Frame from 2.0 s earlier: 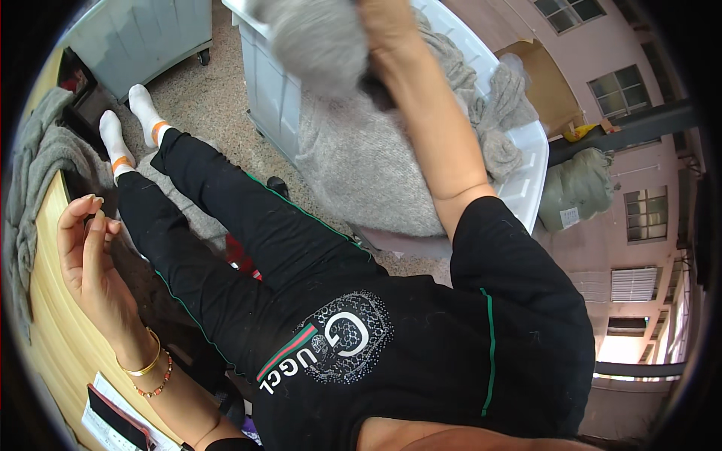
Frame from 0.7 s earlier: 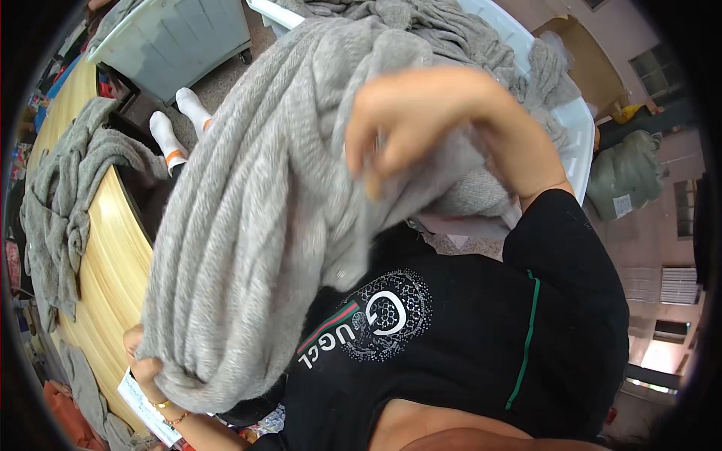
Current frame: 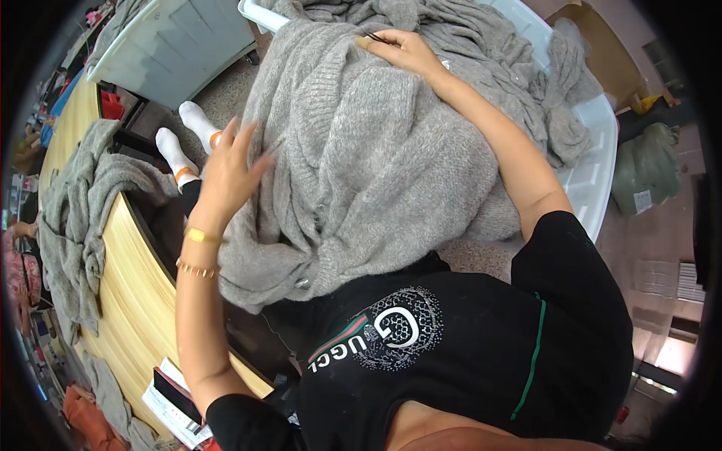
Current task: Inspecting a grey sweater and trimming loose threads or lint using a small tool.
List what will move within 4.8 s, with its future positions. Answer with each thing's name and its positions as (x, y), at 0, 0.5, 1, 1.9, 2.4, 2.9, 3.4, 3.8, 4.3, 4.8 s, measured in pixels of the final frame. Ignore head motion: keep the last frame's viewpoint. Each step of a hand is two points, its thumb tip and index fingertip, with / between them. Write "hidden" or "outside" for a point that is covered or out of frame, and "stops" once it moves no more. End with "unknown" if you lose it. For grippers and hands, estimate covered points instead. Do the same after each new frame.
grey knit sweater with jeweled buttons: (276, 192) (288, 152) (161, 251) (222, 273) (224, 284) (228, 292) (245, 234) (261, 248) (259, 251) (258, 261)
grey knit sweater with jeweled buttons: (395, 175) (400, 166) (322, 246) stops
black thread snips: (378, 38) (390, 40) (361, 26) outside (207, 220) (222, 137) (303, 88) (272, 215) (277, 197) (271, 203)
left hand: (261, 164)/(248, 126) (296, 91)/(299, 85) (125, 361)/(116, 313) (179, 225)/(183, 202) (196, 258)/(197, 245) (210, 249)/(215, 233) (257, 263)/(250, 255) (249, 253)/(238, 232) (241, 246)/(247, 228) (244, 240)/(241, 226)
right hand: (360, 44)/(366, 44) (365, 53)/(372, 58) (462, 8)/(458, 8) (250, 26)/(262, 10) (203, 241)/(184, 215) (212, 159)/(212, 152) (272, 100)/(274, 92) (265, 225)/(255, 208) (271, 227)/(267, 224) (266, 234)/(262, 229)

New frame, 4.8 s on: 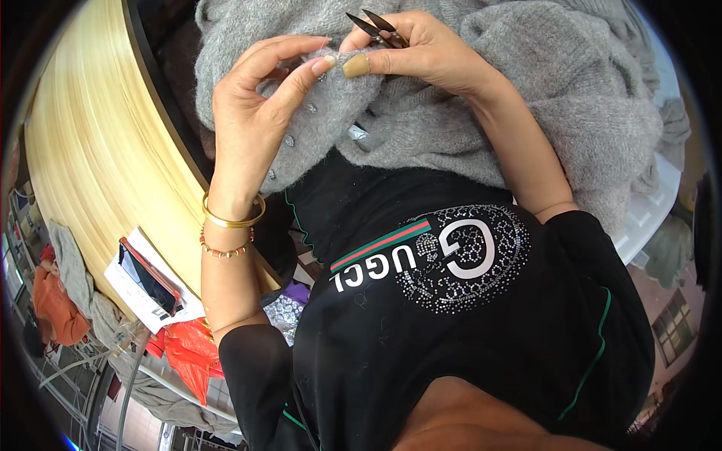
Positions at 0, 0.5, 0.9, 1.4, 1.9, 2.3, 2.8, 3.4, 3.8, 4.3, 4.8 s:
grey knit sweater with jeweled buttons: (316, 101) (313, 94) (316, 102) (313, 96) (310, 90) (316, 99) (316, 97) (314, 101) (317, 108) (308, 117) (325, 58)
black thread snips: (379, 30) (381, 24) (381, 23) (371, 21) (362, 43) (359, 47) (360, 41) (352, 56) (347, 61) (384, 39) outside
left hand: (321, 64)/(322, 43) (284, 46)/(300, 36) (310, 51)/(316, 37) (289, 46)/(291, 42) (282, 47)/(283, 39) (293, 48)/(292, 42) (290, 48)/(289, 43) (294, 49)/(295, 45) (295, 50)/(301, 46) (285, 35)/(293, 42) (285, 53)/(311, 36)
right hand: (354, 67)/(344, 60) (353, 60)/(340, 54) (356, 59)/(344, 55) (352, 49)/(336, 30) (353, 56)/(330, 33) (357, 54)/(326, 37) (361, 54)/(330, 38) (359, 59)/(325, 47) (357, 60)/(326, 52) (357, 67)/(347, 46) (393, 18)/(402, 20)

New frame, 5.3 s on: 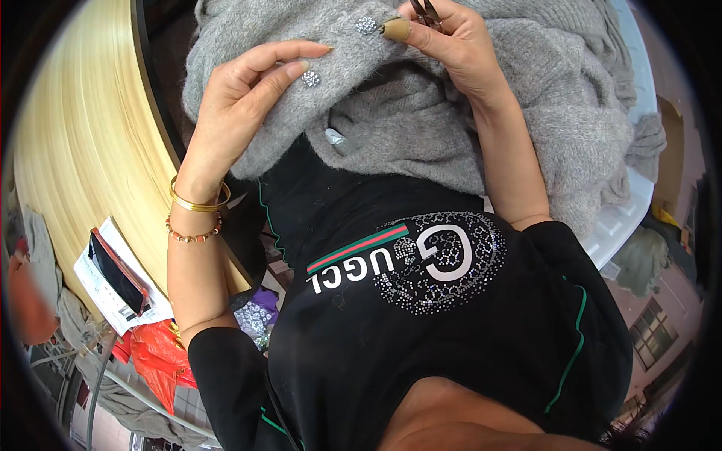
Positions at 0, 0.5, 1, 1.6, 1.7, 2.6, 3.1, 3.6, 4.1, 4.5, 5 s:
grey knit sweater with jeweled buttons: (316, 73) (303, 75) (286, 89) (284, 102) (283, 106) (307, 72) (339, 52) (325, 67) (329, 69) (323, 43) (313, 60)
black thread snips: (426, 14) (409, 20) (342, 54) (329, 76) (326, 78) (435, 10) (485, 11) (504, 3) (518, 1) (514, 6) (498, 4)
left hand: (303, 66)/(322, 50) (287, 49)/(293, 41) (282, 43)/(291, 31) (276, 45)/(289, 38) (272, 45)/(286, 38) (266, 41)/(296, 43) (320, 83)/(321, 30) (327, 101)/(335, 46) (318, 84)/(323, 46) (328, 74)/(315, 60) (294, 49)/(302, 42)
right hand: (392, 27)/(396, 30) (377, 33)/(380, 31) (339, 76)/(312, 46) (337, 83)/(303, 62) (338, 84)/(303, 65) (401, 26)/(390, 20) (442, 9)/(441, 10) outside outside outside outside

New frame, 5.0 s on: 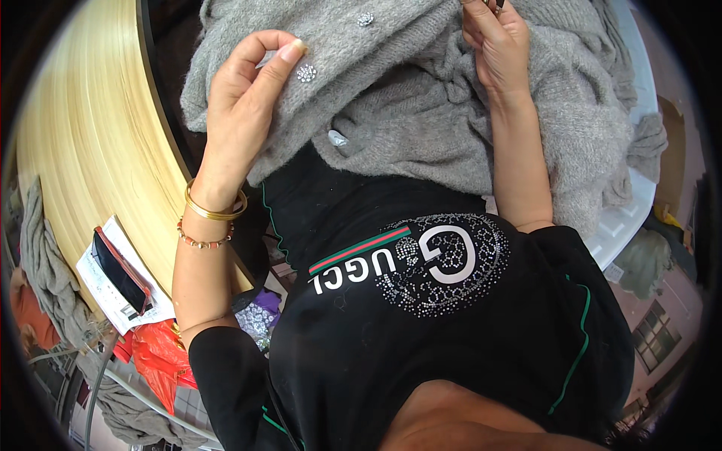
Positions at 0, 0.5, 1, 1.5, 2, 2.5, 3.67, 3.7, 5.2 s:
grey knit sweater with jeweled buttons: (316, 62) (317, 66) (315, 63) (293, 90) (287, 125) (297, 123) (313, 124) (313, 124) (320, 139)
black thread snips: (495, 6) (499, 3) (484, 10) (403, 47) (335, 89) (347, 88) (393, 87) (391, 94) (370, 117)
left hand: (298, 51)/(305, 44) (310, 65)/(304, 54) (317, 75)/(315, 53) (276, 82)/(277, 80) (273, 89)/(280, 88) (278, 91)/(286, 88) (284, 140)/(282, 131) (283, 139)/(280, 128) (309, 130)/(312, 123)
right hand: outside outside outside/(455, 2) (367, 65)/(363, 32) (339, 108)/(315, 71) (357, 101)/(329, 70) (369, 122)/(345, 92) (369, 129)/(344, 100) (362, 137)/(333, 108)

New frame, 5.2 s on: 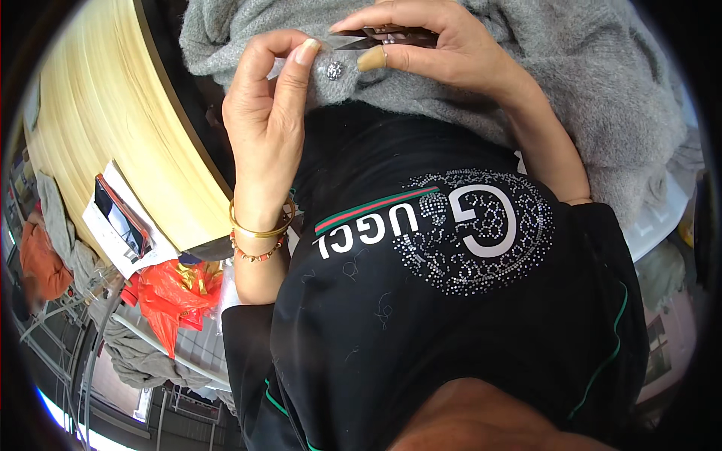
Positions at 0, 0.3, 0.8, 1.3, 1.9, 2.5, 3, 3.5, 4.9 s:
grey knit sweater with jeweled buttons: (322, 62) (318, 67) (318, 73) (321, 76) (323, 84) (319, 16) (319, 16) outside hidden
grey knit sweater with jeweled buttons: (474, 107) (474, 107) (474, 107) (474, 107) (474, 107) (474, 107) (474, 107) (474, 107) (471, 65)
black thread snips: (384, 38) (372, 43) (369, 59) (374, 58) (378, 54) (417, 18) outside outside hidden
left hand: (306, 51)/(313, 44) (306, 51)/(308, 46) (311, 52)/(313, 47) (312, 54)/(313, 49) (316, 56)/(319, 53) (331, 52)/(315, 26) (427, 11)/outside outside (371, 61)/(393, 47)
right hand: (373, 61)/(338, 27) (366, 67)/(332, 33) (369, 78)/(332, 56) (375, 79)/(339, 55) (377, 80)/(341, 55) (410, 35)/(382, 5) outside (495, 1)/outside outside

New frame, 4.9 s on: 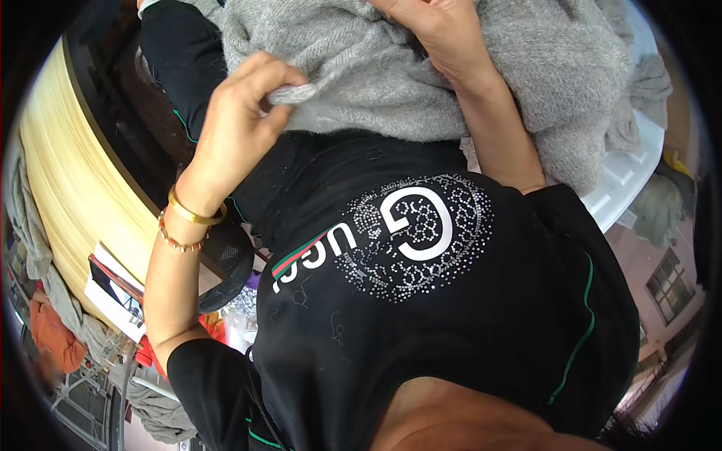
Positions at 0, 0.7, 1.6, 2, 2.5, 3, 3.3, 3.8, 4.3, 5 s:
grey knit sweater with jeweled buttons: (378, 73) (301, 48) (324, 68) (339, 75) (333, 72) (339, 70) (336, 70) (333, 69) (327, 66) (321, 77)
black thread snips: hidden (313, 126) (250, 39) (252, 40) (244, 16) outside outside (258, 1) (233, 93) (210, 84)
left hand: (279, 105)/(293, 86) (120, 122)/(111, 103) (167, 116)/(153, 68) (172, 105)/(171, 66) (174, 102)/(167, 86) (235, 102)/(212, 64) (215, 97)/(214, 78) (182, 101)/(192, 88) (159, 112)/(171, 97) (156, 117)/(168, 103)
right hand: outside (287, 127)/(268, 116) (230, 72)/(202, 54) (230, 77)/(220, 65) (220, 49)/(223, 55) (244, 10)/(241, 22) (252, 6)/(253, 15) (226, 6)/(228, 13) (254, 100)/(203, 82) (237, 85)/(199, 67)

